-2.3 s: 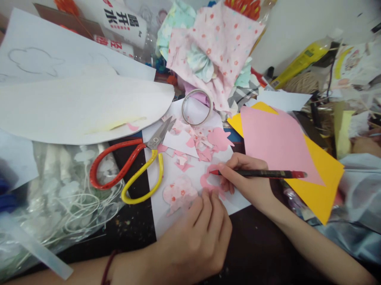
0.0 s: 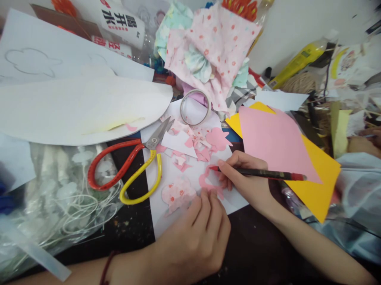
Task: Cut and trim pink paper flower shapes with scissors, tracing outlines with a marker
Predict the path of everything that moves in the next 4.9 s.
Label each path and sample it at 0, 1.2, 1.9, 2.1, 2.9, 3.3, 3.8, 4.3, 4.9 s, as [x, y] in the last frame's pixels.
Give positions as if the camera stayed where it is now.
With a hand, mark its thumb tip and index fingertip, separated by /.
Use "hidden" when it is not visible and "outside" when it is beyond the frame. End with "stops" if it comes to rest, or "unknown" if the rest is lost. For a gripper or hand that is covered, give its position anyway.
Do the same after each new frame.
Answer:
red and black marker pen: [258, 173] [261, 172] [260, 172] [258, 172] [263, 171] stops

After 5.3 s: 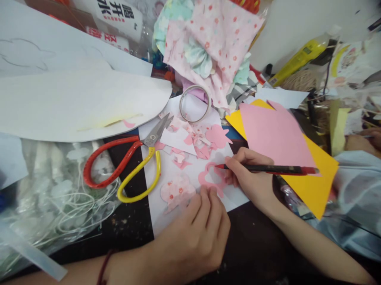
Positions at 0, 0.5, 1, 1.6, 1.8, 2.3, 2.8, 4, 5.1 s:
red and black marker pen: [267, 168] [266, 168] [266, 168] [269, 167] [268, 167] [269, 167] [263, 166] [279, 181] [270, 177]
right hand: [224, 157]/[233, 172] [225, 156]/[233, 172] [225, 156]/[233, 172] [227, 159]/[236, 173] [228, 159]/[235, 173] [228, 161]/[238, 173] [224, 155]/[232, 170] [234, 162]/[238, 164] [226, 164]/[235, 178]

